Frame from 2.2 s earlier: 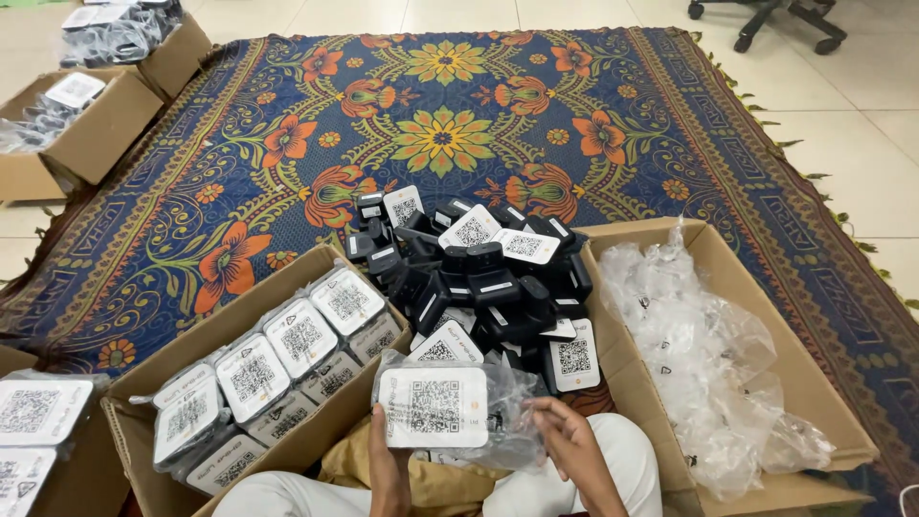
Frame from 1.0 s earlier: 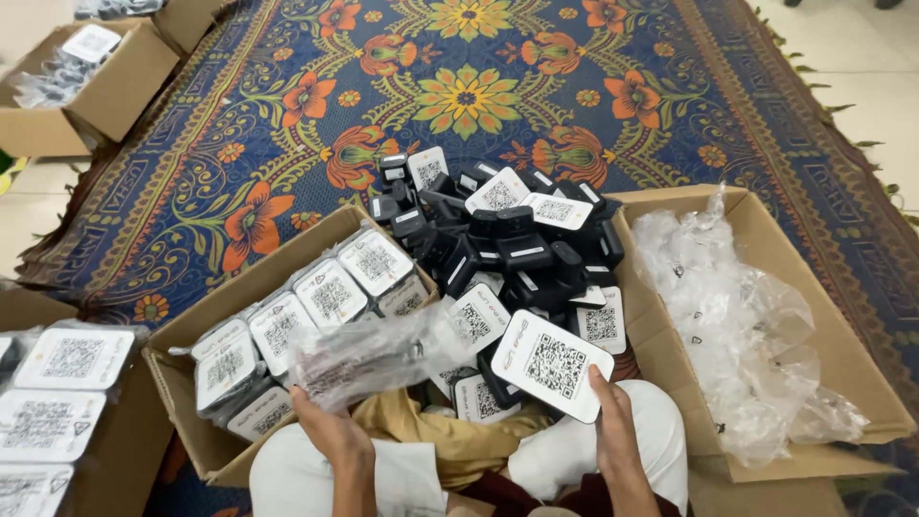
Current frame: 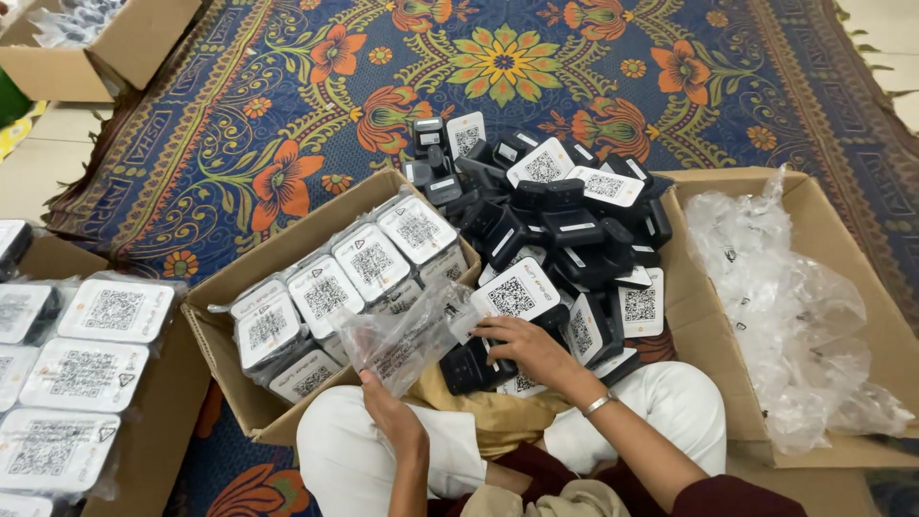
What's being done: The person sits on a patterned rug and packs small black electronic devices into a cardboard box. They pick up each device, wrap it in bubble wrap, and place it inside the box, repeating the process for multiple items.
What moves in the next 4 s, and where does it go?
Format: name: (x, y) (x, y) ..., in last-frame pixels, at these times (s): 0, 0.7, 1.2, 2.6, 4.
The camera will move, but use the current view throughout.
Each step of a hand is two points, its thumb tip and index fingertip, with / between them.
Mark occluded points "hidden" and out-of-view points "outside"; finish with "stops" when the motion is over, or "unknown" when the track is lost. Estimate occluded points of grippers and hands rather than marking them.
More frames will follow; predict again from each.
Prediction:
clear plastic bag: (409, 336) (609, 314) (785, 327) (731, 301) hidden
left hand: (364, 373)/(373, 344) (648, 334)/(641, 318) (757, 360)/(749, 321) (703, 306)/(710, 283) (471, 262)/(462, 227)
right hand: (509, 353)/(495, 360) (633, 358)/(644, 317) (768, 361)/(805, 324) (714, 363)/(700, 335) (495, 307)/(494, 275)

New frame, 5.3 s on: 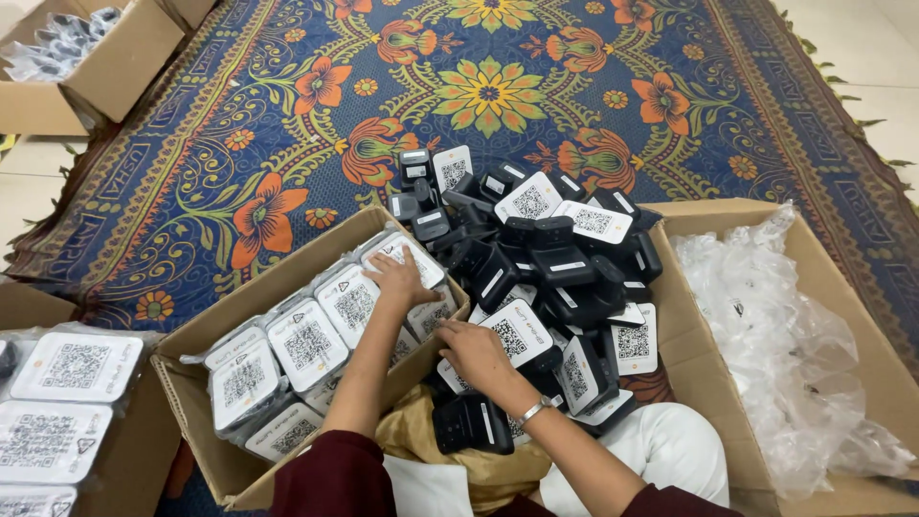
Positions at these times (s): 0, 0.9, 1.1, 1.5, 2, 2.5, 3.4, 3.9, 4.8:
black device with white QR face: (404, 263) (410, 254) (455, 303) (551, 372) (590, 452) (565, 450) (567, 391) (608, 408) (711, 376)
clear plastic bag: (404, 263) (410, 254) (455, 303) (550, 372) (591, 462) (562, 460) (567, 393) (587, 388) (567, 361)
left hand: (444, 303)/(399, 244) (401, 258)/(395, 258) (407, 307)/(427, 307) (507, 367)/(521, 362) (578, 433)/(571, 410) (522, 407)/(557, 418) (522, 362)/(532, 352) (582, 346)/(596, 334) (506, 361)/(521, 358)
right hand: (444, 353)/(439, 332) (451, 360)/(439, 334) (451, 375)/(449, 349) (649, 371)/(592, 358) (615, 372)/(597, 380) (594, 375)/(585, 366) (637, 393)/(585, 379) (628, 402)/(593, 385) (722, 394)/(727, 383)

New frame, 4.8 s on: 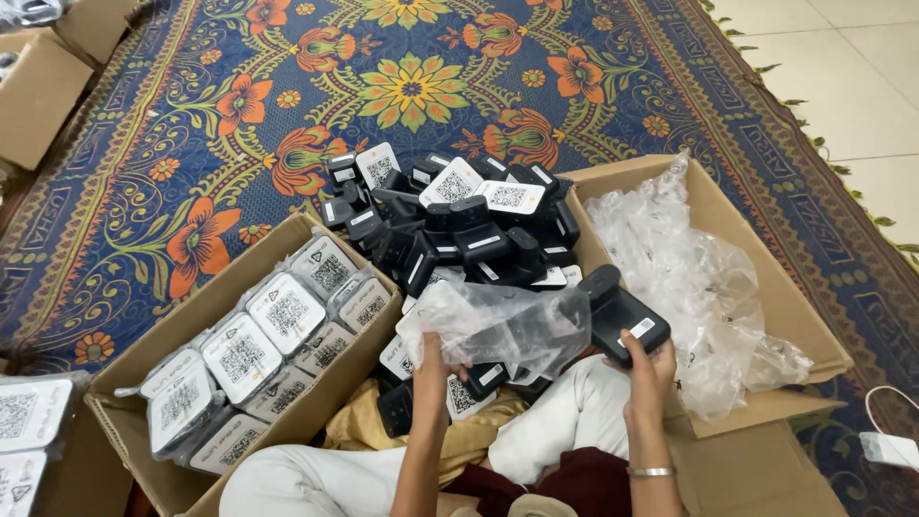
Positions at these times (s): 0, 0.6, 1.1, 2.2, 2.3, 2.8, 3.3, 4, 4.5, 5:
black device with white QR face: (622, 319) (587, 319) (594, 324) (605, 339) stops
clear plastic bag: (495, 327) (499, 340) (524, 336) (678, 244) (671, 240) (640, 253) (635, 257) (735, 260) hidden hidden
left hand: (432, 335)/(453, 332) (435, 334)/(451, 329) (475, 329)/(484, 330) (648, 264)/(657, 222) (639, 266)/(652, 228) (616, 290)/(609, 260) (604, 288)/(603, 271) (628, 303)/(639, 266) (556, 305)/(563, 267) (305, 303)/(271, 288)
right hand: (631, 333)/(637, 323) (587, 325)/(612, 303) (583, 335)/(626, 313) (653, 285)/(671, 238) (650, 279)/(668, 235) (630, 298)/(635, 250) (626, 302)/(629, 257) (665, 322)/(657, 261) (578, 308)/(592, 269) (346, 368)/(346, 338)

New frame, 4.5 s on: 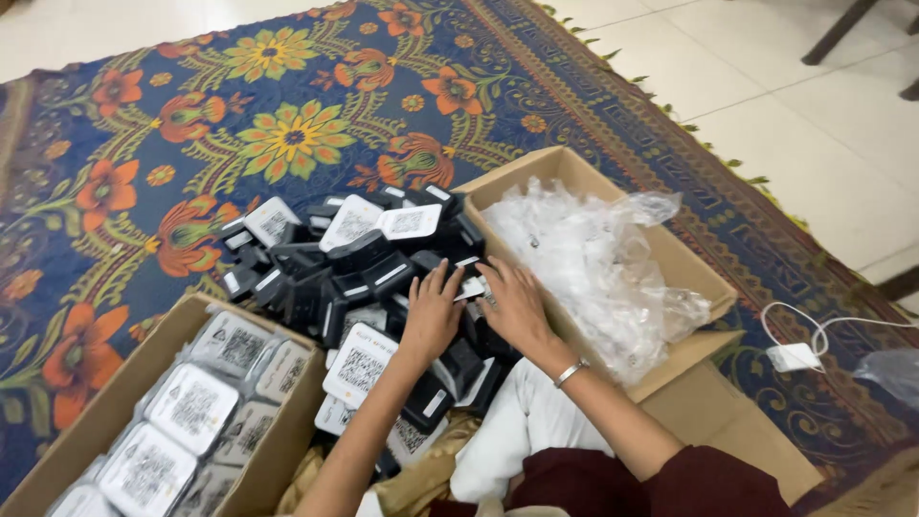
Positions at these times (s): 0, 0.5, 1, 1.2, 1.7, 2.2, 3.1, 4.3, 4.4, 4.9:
black device with white QR face: (191, 406) (191, 406) (216, 396) (212, 398) (307, 374) (406, 419) (315, 371) (329, 377) (329, 381) (372, 393)
clear plastic bag: (191, 406) (191, 406) (216, 396) (213, 398) (306, 374) (396, 429) (323, 379) (339, 376) (339, 379) (376, 395)
left hand: (463, 304)/(459, 267) (209, 375)/(164, 371) (187, 405)/(146, 413) (192, 402)/(165, 412) (196, 361)/(210, 335) (326, 414)/(361, 359) (230, 367)/(262, 346) (237, 366)/(276, 352) (239, 367)/(283, 353) (304, 365)/(318, 354)
right hand: (481, 300)/(483, 261) (264, 428)/(258, 397) (192, 400)/(225, 375) (185, 411)/(235, 388) (288, 359)/(289, 364) (407, 387)/(401, 398) (373, 389)/(364, 373) (356, 402)/(351, 374) (362, 395)/(354, 368) (358, 427)/(356, 395)

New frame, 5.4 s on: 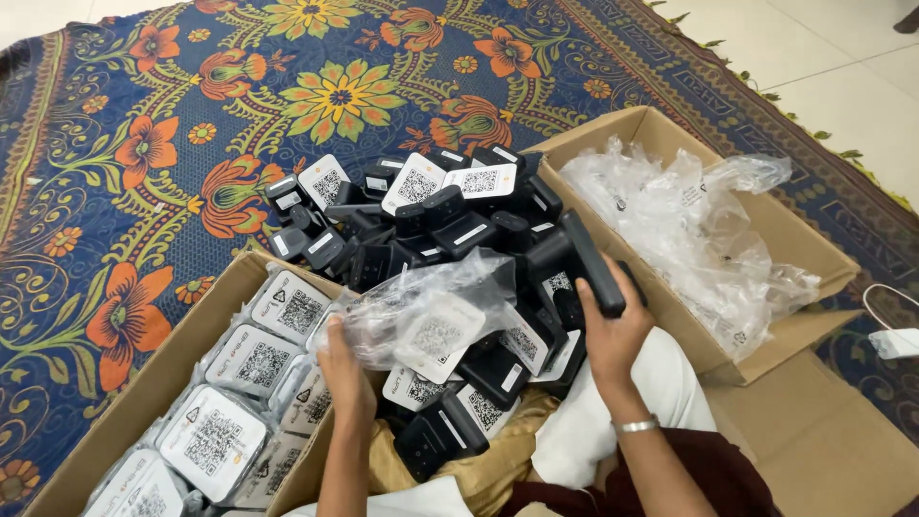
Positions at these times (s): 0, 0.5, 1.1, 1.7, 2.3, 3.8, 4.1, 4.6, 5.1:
black device with white QR face: (582, 264) (586, 261) (578, 287) (603, 300) stops
clear plastic bag: (428, 309) (465, 308) (528, 309) (712, 240) (667, 212) (629, 230) (640, 227) hidden hidden
left hand: (332, 319)/(352, 313) (396, 322)/(399, 305) (484, 291)/(480, 272) (727, 212)/(727, 197) (648, 246)/(629, 174) (615, 269)/(605, 219) (624, 259)/(616, 210) (599, 235)/(598, 186) (435, 265)/(409, 227)
right hand: (577, 285)/(603, 260) (593, 273)/(611, 248) (584, 307)/(603, 282) (701, 282)/(724, 219) (693, 216)/(708, 179) (637, 256)/(644, 214) (650, 250)/(653, 219) (632, 222)/(633, 210) (466, 282)/(464, 268)

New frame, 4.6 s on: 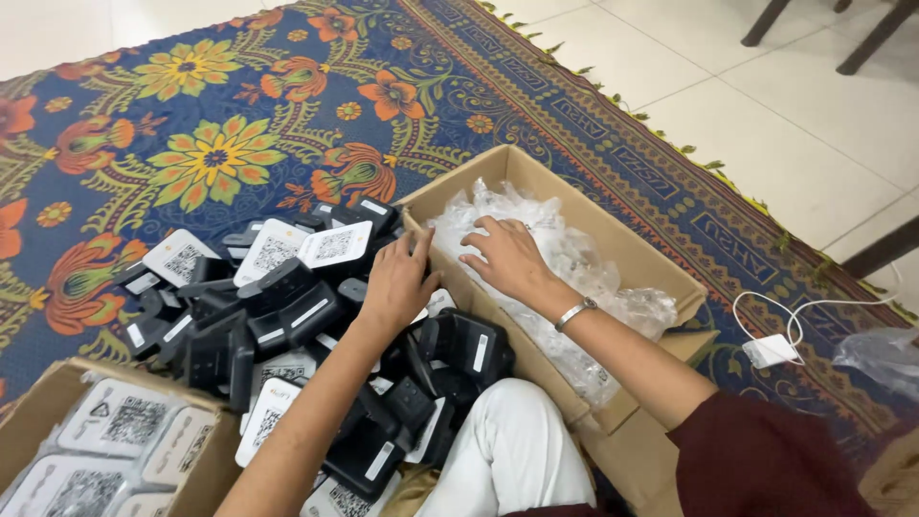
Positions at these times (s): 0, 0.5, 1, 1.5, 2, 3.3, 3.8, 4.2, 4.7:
black device with white QR face: outside outside outside outside outside (285, 484) (289, 460) (233, 425) (258, 430)
clear plastic bag: outside outside outside outside outside (285, 484) (289, 460) (273, 421) (285, 429)
left hand: (439, 276)/(428, 226) (226, 349)/(183, 313) (100, 428)/(45, 415) (42, 486)/outside (42, 506)/outside (232, 436)/(284, 417) (244, 434)/(286, 405) (179, 425)/(225, 401) (211, 419)/(256, 404)
right hand: (464, 260)/(467, 246) (257, 366)/(259, 348) (141, 470)/(140, 449) outside/(62, 501) outside/(117, 516) (340, 433)/(333, 433) (362, 452)/(360, 428) (422, 396)/(425, 378) (369, 449)/(365, 424)

